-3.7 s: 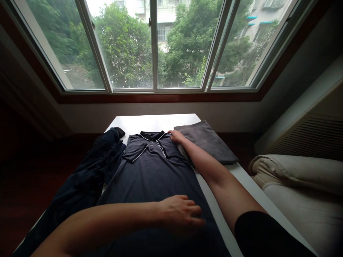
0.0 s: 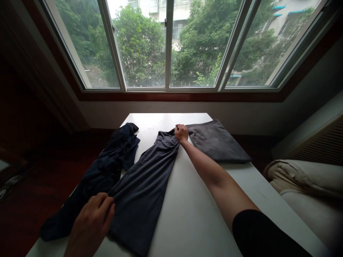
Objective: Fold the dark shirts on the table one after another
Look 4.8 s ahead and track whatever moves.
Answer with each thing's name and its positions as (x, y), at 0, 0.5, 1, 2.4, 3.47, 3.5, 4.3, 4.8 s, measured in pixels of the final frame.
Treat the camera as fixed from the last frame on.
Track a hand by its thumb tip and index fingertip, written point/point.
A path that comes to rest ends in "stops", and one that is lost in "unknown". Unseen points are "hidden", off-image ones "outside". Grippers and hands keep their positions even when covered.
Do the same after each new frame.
gray-blue polo shirt with white trim: (146, 186) (145, 186) (147, 188) (152, 187) (152, 188) (152, 188) (151, 190) (150, 194)
left hand: (114, 207)/(116, 203) (144, 241)/(149, 240) outside/(159, 256) (155, 188)/(156, 171) (152, 160)/(153, 154) (152, 160)/(153, 153) (162, 170)/(161, 157) (164, 178)/(163, 163)
right hand: (176, 128)/(176, 127) (175, 136)/(181, 133) (177, 133)/(181, 130) (182, 138)/(183, 133) (168, 133)/(168, 132) (168, 133)/(168, 132) (161, 144)/(160, 140) (164, 143)/(162, 138)

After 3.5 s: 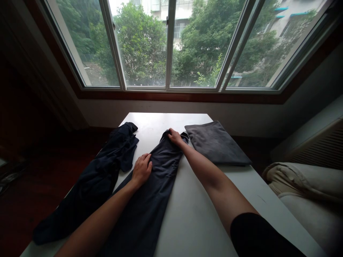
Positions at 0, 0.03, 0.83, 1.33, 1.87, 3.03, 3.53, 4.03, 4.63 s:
gray-blue polo shirt with white trim: (150, 189) (150, 189) (149, 192) (148, 196) (146, 187) (151, 185) (151, 189) (154, 193) (154, 188)
left hand: (151, 161)/(152, 154) (151, 161)/(152, 154) (161, 172)/(160, 158) (163, 180)/(162, 164) (175, 203)/(179, 179) (185, 200)/(187, 179) (165, 250)/(177, 218) (159, 183)/(162, 169) (150, 187)/(150, 170)
right hand: (168, 134)/(168, 132) (168, 134)/(168, 132) (160, 144)/(160, 140) (164, 144)/(162, 138) (174, 142)/(174, 140) (173, 144)/(174, 139) (173, 144)/(174, 139) (168, 146)/(168, 143) (164, 147)/(163, 140)

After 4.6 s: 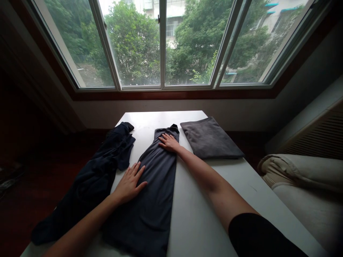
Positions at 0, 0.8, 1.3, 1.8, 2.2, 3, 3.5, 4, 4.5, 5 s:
gray-blue polo shirt with white trim: (151, 184) (155, 182) (158, 181) (163, 178) (165, 170) (164, 168) (165, 167) (165, 167) (167, 180) (173, 226)
left hand: (147, 183)/(146, 167) (115, 220)/(135, 205) (129, 217)/(137, 220) unknown
right hand: (159, 144)/(159, 138) (188, 224)/(173, 209) (179, 194)/(178, 200) (180, 211)/(175, 198) (182, 172)/(179, 174) (177, 169)/(180, 170) (181, 163)/(179, 159) (187, 168)/(186, 164) (219, 216)/(233, 217) outside

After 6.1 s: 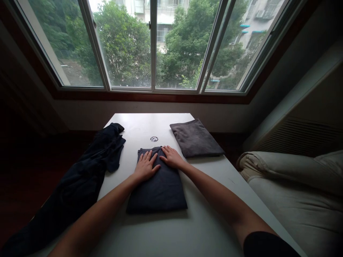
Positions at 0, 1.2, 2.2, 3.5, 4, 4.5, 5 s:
gray-blue polo shirt with white trim: (158, 182) (159, 177) (159, 176) (195, 152) (210, 101) (204, 136) (199, 137)
left hand: (160, 166)/(157, 154) (158, 197)/(163, 178) (154, 213)/(162, 187) (172, 108)/(167, 109) (194, 109)/(196, 107) (200, 155)/(201, 152) (133, 145)/(134, 141)
right hand: (160, 157)/(162, 148) (166, 183)/(162, 169) (170, 208)/(163, 184) (199, 112)/(198, 115) (220, 110)/(219, 108) (210, 137)/(208, 133) (195, 143)/(195, 139)

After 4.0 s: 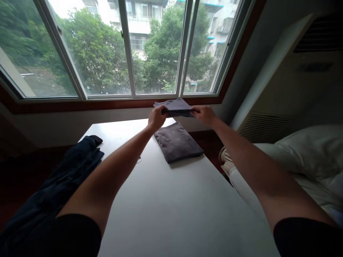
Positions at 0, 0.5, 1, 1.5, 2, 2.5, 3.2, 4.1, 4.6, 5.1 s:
gray-blue polo shirt with white trim: (176, 107) (178, 140) stops
navy button-up shirt: (56, 180) (56, 180) (56, 180) (17, 207) (92, 179) (75, 215) (99, 190) (111, 138) (112, 170) (112, 200)
left hand: (167, 115)/(168, 112) (179, 159)/(180, 156) (109, 159)/(110, 154) (98, 164)/(100, 165) (113, 126)/(122, 130) (111, 157)/(113, 152) (134, 154)/(137, 150) outside unknown
right hand: (191, 114)/(189, 112) (187, 139)/(185, 136) (175, 147)/(175, 142) (171, 147)/(170, 142) (152, 159)/(153, 145) (154, 155)/(156, 153) (156, 160)/(151, 152) (181, 82)/(191, 90) unknown

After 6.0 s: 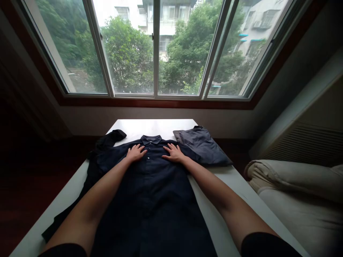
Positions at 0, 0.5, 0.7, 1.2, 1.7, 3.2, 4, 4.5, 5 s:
navy button-up shirt: (152, 193) (153, 190) (153, 190) (153, 189) (150, 194) (146, 192) (147, 193) (144, 192) (148, 195)
left hand: (147, 150)/(145, 147) (149, 150)/(147, 144) (144, 148)/(141, 143) (144, 147)/(139, 142) (158, 178)/(158, 166) outside/(209, 249) outside (187, 231)/(194, 221) (148, 179)/(150, 168)
right hand: (163, 157)/(164, 147) (160, 151)/(162, 145) (160, 153)/(163, 146) (162, 153)/(164, 146) (163, 153)/(164, 147) (191, 142)/(196, 137) (191, 135)/(194, 134) (171, 147)/(169, 145) (166, 153)/(167, 147)

